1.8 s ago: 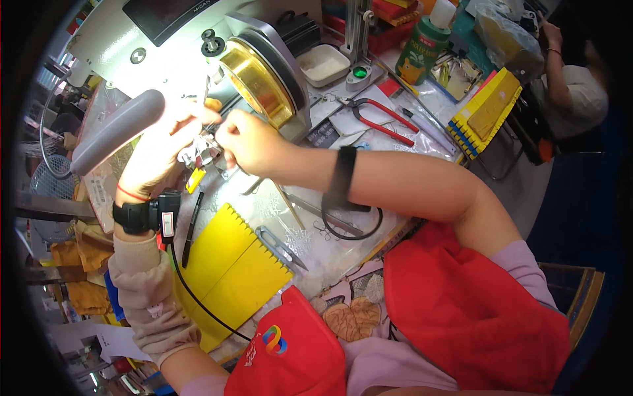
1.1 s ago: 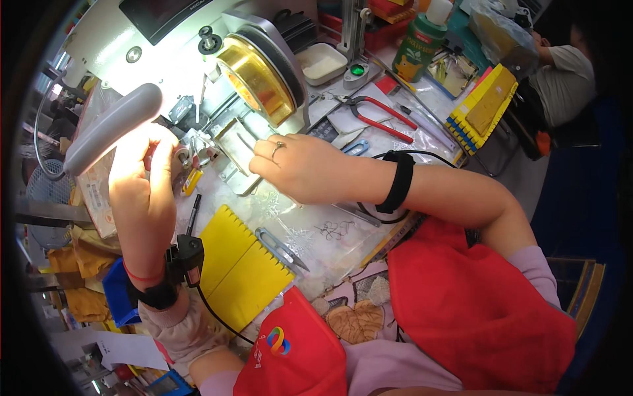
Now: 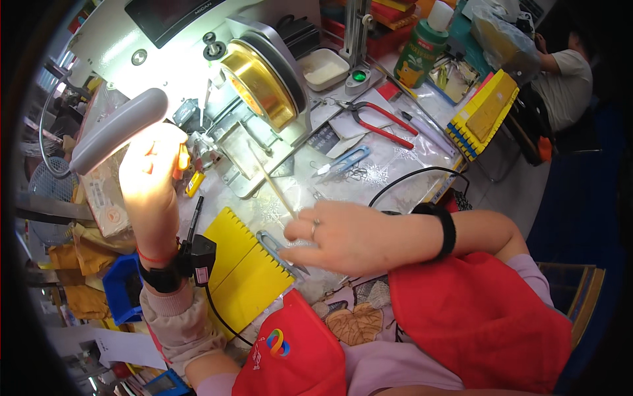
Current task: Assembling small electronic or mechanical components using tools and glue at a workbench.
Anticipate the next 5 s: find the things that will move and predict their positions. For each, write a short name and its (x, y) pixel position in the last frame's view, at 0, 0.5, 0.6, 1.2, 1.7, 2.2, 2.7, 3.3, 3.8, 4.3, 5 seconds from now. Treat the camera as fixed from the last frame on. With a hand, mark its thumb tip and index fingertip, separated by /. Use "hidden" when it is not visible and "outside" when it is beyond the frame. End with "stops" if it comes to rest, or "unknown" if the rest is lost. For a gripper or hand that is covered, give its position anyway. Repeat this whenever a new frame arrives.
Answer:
light blue thread snips: (341, 162) (341, 162) (341, 162) (342, 165) (386, 164) (364, 181) (358, 185) stops
left hand: (173, 145)/(179, 143) (195, 172)/(200, 169) (200, 176)/(205, 171) (204, 181)/(211, 175) (163, 158)/(170, 149) (170, 149)/(168, 131) (192, 147)/(188, 151) stops
right hand: (316, 255)/(300, 246) (387, 235)/(376, 227) (397, 205)/(393, 199) (341, 176)/(325, 168) (364, 170)/(370, 162) (354, 184)/(350, 171) (355, 191)/(349, 181) stops

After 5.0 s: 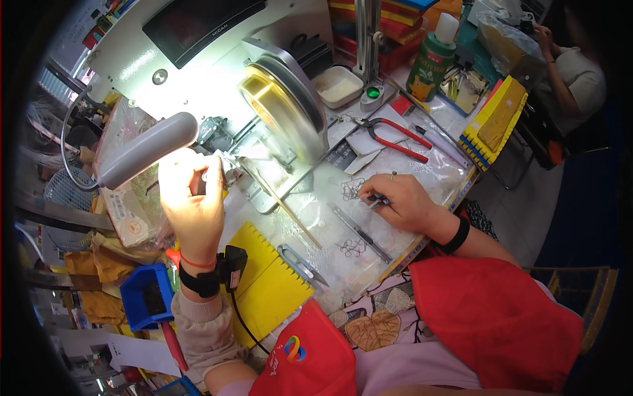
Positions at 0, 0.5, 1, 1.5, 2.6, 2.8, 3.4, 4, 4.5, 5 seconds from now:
light blue thread snips: (377, 199) (381, 203) (379, 242) (268, 191) (261, 185) (260, 175) (256, 140) (287, 153) (337, 156) (373, 160)
left hand: (216, 163)/(210, 168) (214, 168)/(210, 167) (186, 165)/(187, 151) (211, 171)/(208, 149) (127, 177)/(127, 182) (130, 176)/(125, 184) (223, 170)/(224, 170) (249, 187)/(248, 185) (249, 178)/(243, 178) (250, 189)/(253, 189)
right hand: (371, 203)/(366, 194) (375, 205)/(369, 199) (360, 247)/(355, 242) (260, 178)/(256, 207) (245, 190)/(250, 201) (251, 190)/(255, 191) (232, 151)/(238, 155) (260, 167)/(266, 172) (261, 181)/(263, 180) (390, 101)/(401, 75)

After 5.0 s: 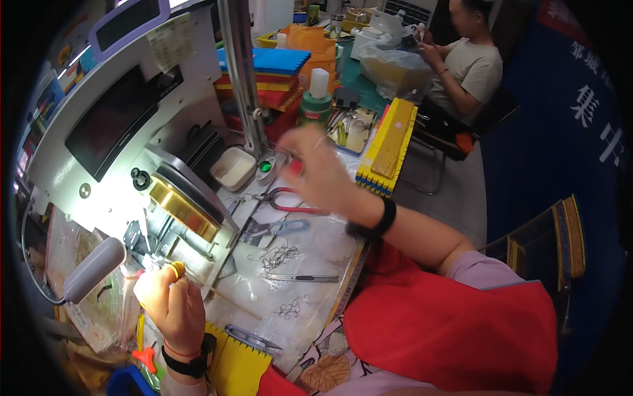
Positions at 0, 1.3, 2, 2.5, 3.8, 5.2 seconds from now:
small white glue bottle: (318, 83) (219, 218) (317, 73) (324, 82) stops
left hand: (183, 283)/(185, 284) (196, 285)/(196, 275) (191, 278)/(189, 274) (211, 281)/(210, 281) (197, 279)/(193, 275) (212, 231)/(210, 234)
right hand: (281, 170)/(284, 143) (201, 235)/(197, 228) (324, 78)/(347, 60) (309, 271)/(310, 257) (260, 283)/(250, 284) (270, 194)/(244, 202)

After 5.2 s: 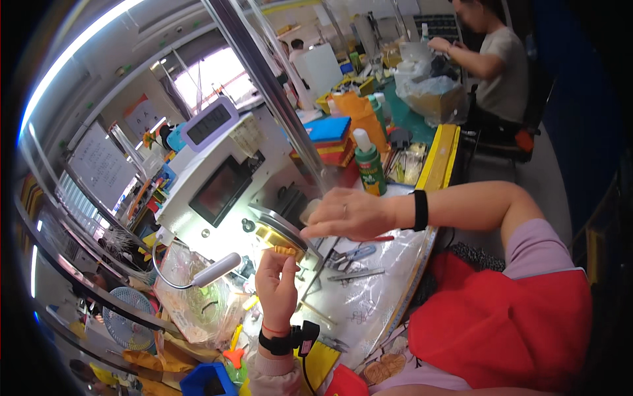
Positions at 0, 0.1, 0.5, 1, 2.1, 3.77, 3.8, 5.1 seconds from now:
left hand: (293, 258)/(292, 261) (289, 264)/(287, 265) (312, 272)/(308, 272) (328, 277)/(334, 266) (340, 294)/(339, 286) (427, 235)/(430, 203) (427, 235)/(430, 203) (334, 317)/(337, 305)
right hand: (329, 231)/(309, 237) (315, 185)/(295, 189) outside (265, 65)/(252, 65) (349, 276)/(344, 273) (451, 161)/(454, 160) (451, 162)/(455, 162) outside/(216, 5)

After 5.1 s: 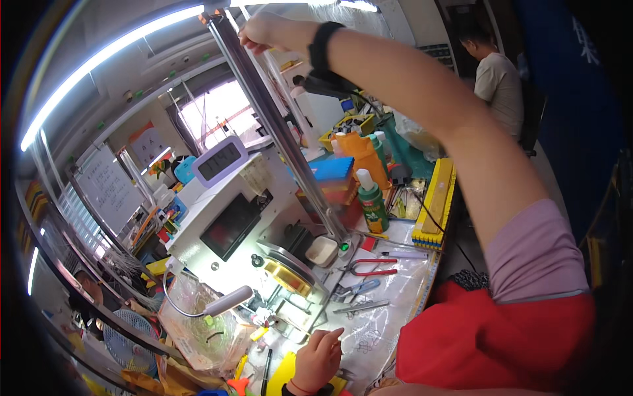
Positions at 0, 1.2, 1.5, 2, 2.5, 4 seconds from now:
left hand: (341, 346)/(344, 335) (342, 341)/(345, 332) (344, 343)/(346, 334) (346, 347)/(347, 335) (336, 348)/(338, 333) (346, 324)/(352, 314)
right hand: (236, 34)/(237, 43) (227, 27)/(230, 33) (231, 24)/(233, 29) (333, 199)/(333, 200) (331, 214)/(327, 214) (386, 270)/(381, 267)

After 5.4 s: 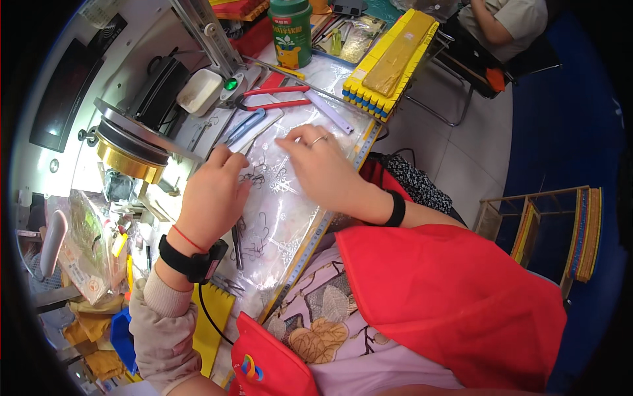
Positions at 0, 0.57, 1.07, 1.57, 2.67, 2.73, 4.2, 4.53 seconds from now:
left hand: (242, 185)/(245, 166) (253, 201)/(271, 177) (270, 167)/(275, 156) (239, 189)/(228, 187) (104, 242)/(100, 233) (109, 245)/(101, 234) (141, 252)/(121, 246) (156, 252)/(132, 247)
right hand: (296, 165)/(280, 147) (304, 161)/(290, 148) (308, 174)/(293, 168) (252, 179)/(253, 167) (125, 196)/(128, 196) (126, 197)/(129, 196) (123, 202)/(127, 197) (119, 203)/(124, 197)

